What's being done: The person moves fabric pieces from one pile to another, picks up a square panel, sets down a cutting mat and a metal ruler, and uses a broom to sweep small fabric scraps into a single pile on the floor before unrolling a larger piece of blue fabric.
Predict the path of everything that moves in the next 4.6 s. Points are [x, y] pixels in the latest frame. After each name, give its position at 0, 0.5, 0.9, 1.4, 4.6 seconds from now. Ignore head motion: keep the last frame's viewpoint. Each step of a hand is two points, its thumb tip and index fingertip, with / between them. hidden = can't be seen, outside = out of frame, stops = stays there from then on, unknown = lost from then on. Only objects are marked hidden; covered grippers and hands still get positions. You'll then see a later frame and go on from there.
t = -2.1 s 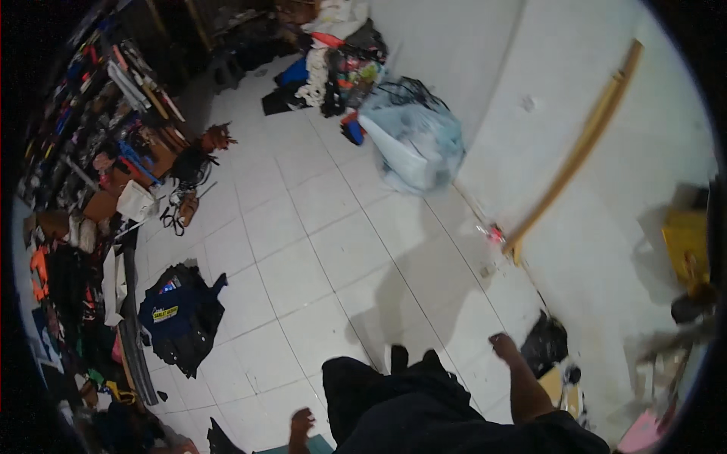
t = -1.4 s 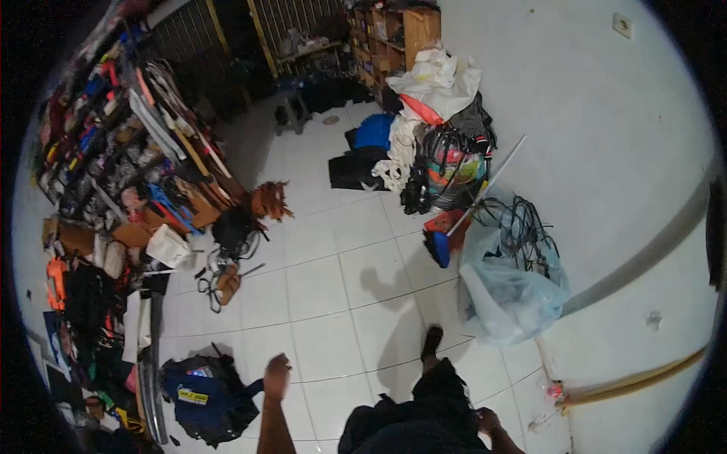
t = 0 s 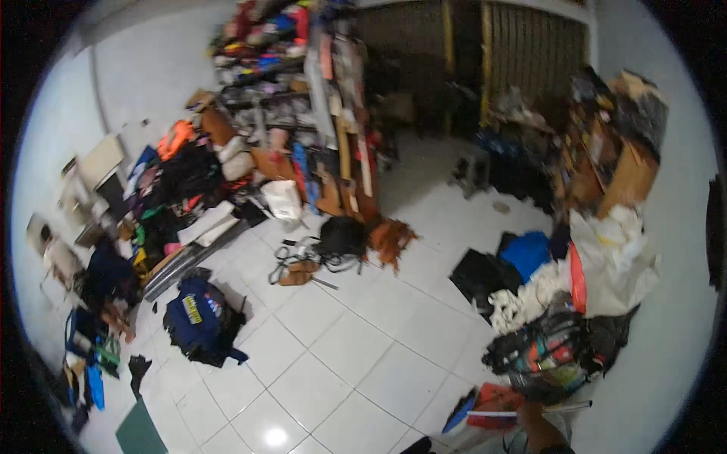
blue broom with pale handle: [509, 413] [409, 380] [239, 419] [150, 445] hidden
right hand: [522, 414]/[529, 409] [445, 405]/[452, 403] [258, 434]/[262, 425] [150, 445]/[152, 440] unknown

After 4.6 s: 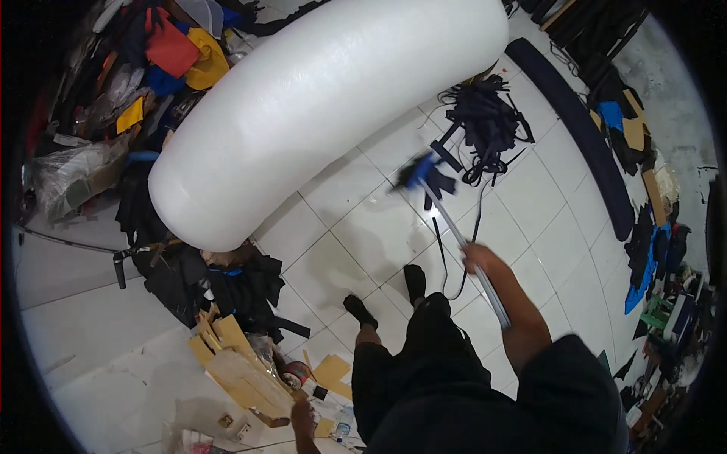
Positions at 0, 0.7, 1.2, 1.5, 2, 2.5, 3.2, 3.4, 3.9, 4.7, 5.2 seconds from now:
blue broom with pale handle: [451, 225] [372, 326] [438, 369] [468, 395] [339, 286] [454, 270] [513, 175] [540, 234] [526, 120] [558, 299] [552, 188]
pile of dark navy fabric scraps: [486, 119] [486, 119] [486, 119] [486, 119] [486, 119] [486, 119] [505, 121] [526, 141] [543, 155] [582, 255] [606, 257]
left hand: [310, 405]/[311, 405] [255, 362]/[257, 363] [250, 319]/[253, 319] [262, 314]/[264, 315] [272, 319]/[271, 322] [240, 275]/[239, 269] [320, 202]/[321, 206] [361, 184]/[354, 187] [353, 165]/[347, 170] [388, 139]/[381, 141] [389, 146]/[380, 150]
right hand: [454, 244]/[452, 249] [385, 364]/[387, 354] [430, 397]/[430, 393] [456, 405]/[456, 406] [345, 315]/[352, 302] [452, 294]/[458, 285] [515, 196]/[511, 204] [543, 262]/[538, 261] [526, 131]/[527, 142] [553, 321]/[551, 322] [555, 209]/[548, 208]

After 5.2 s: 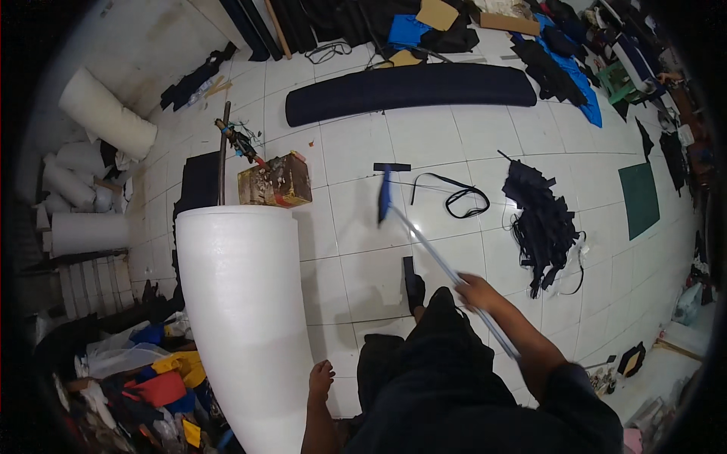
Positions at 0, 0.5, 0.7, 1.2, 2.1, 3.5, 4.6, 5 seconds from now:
blue broom with pale handle: [440, 261] [511, 242] [547, 264] [528, 331] [541, 350] [546, 333] [610, 264] [554, 204]
pile of dark navy fabric scraps: [541, 225] [541, 225] [533, 218] [568, 244] stops
left hand: [328, 360]/[328, 358] [322, 362]/[321, 359] [329, 371]/[328, 369] [331, 379]/[331, 377] [353, 401]/[353, 397] [413, 351]/[408, 353] [426, 266]/[424, 270] [474, 158]/[463, 160]
right hand: [456, 285]/[454, 275] [521, 267]/[517, 262] [543, 279]/[545, 283] [525, 354]/[527, 355] [536, 365]/[538, 362] [545, 362]/[545, 348] [621, 294]/[618, 287] [561, 222]/[558, 213]

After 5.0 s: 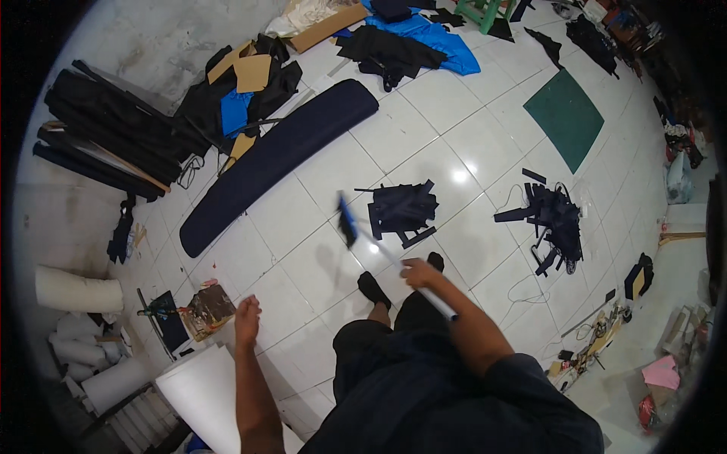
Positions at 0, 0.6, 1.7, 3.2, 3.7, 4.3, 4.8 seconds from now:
blue broom with pale handle: [389, 257] [550, 252] [546, 320] [526, 389] [545, 366] [570, 313] [404, 250]
pile of dark navy fabric scraps: [554, 221] [562, 207] [577, 228] [582, 247] [582, 247] [585, 231] [551, 206]
left hand: [256, 297]/[257, 295] [344, 351]/[344, 351] [334, 341]/[333, 340] [487, 309]/[477, 299] [451, 338]/[442, 333] [394, 373]/[390, 373] [350, 316]/[348, 313]
right hand: [404, 273]/[401, 260] [549, 270]/[552, 261] [533, 360]/[543, 350] [521, 395]/[517, 392] [533, 378]/[531, 377] [558, 362]/[566, 348] [428, 268]/[419, 258]

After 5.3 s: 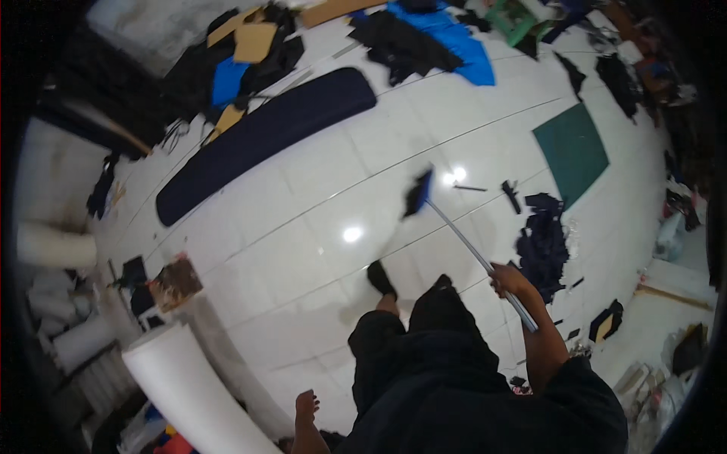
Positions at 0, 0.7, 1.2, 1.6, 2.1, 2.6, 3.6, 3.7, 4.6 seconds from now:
blue broom with pale handle: [469, 246] [544, 239] [596, 267] [561, 297] [580, 285] [509, 347] [541, 364] [538, 368] [594, 348]
pile of dark navy fabric scraps: [543, 244] [543, 244] [580, 260] [600, 275] [584, 276] [599, 246] stops
left hand: [312, 387]/[312, 388] [394, 296]/[389, 296] [417, 271]/[406, 271] [439, 261]/[429, 259] [397, 268]/[389, 268] [484, 254]/[474, 250] [523, 276]/[513, 271] [528, 273]/[520, 269] [538, 345]/[531, 341]
right hand: [490, 270]/[488, 261] [549, 252]/[544, 247] [591, 276]/[592, 275] [558, 326]/[557, 317] [563, 306]/[566, 302] [483, 387]/[492, 379] [518, 392]/[524, 388] [516, 395]/[523, 391] [585, 376]/[589, 367]

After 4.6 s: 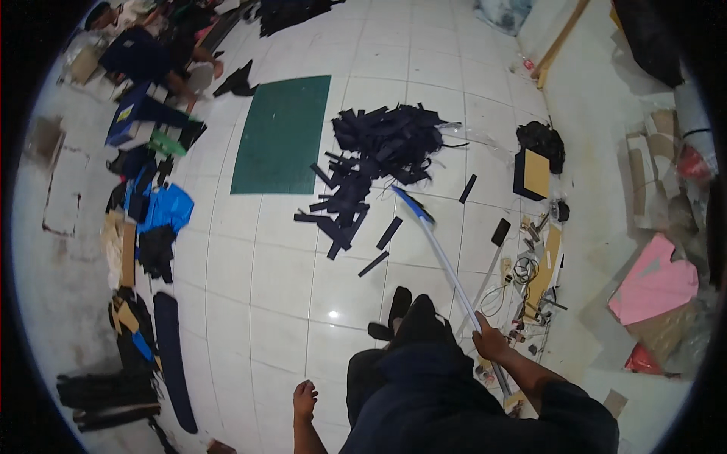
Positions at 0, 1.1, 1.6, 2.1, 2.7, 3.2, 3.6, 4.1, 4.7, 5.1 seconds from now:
blue broom with pale handle: [454, 281] [372, 257] [418, 144] [429, 135] [419, 140] [456, 258] [482, 156] [517, 204] [485, 94] [396, 110]
pile of dark navy fabric scraps: [381, 144] [381, 144] [394, 139] [469, 73] stops
left hand: [310, 380]/[310, 378] [386, 365]/[387, 366] [380, 364]/[381, 365] [410, 368]/[412, 369] [350, 363]/[353, 363] [270, 316]/[273, 320] [307, 273]/[305, 283] [384, 245]/[376, 254] [361, 222]/[356, 229] [313, 161]/[314, 166]
right hand: [478, 328]/[481, 306] [395, 255]/[385, 251] [445, 145]/[438, 142] [449, 144]/[441, 137] [433, 161]/[432, 157] [469, 319]/[476, 301] [494, 188]/[491, 175] [542, 261]/[543, 246] [499, 129]/[499, 116] [419, 120]/[415, 126]

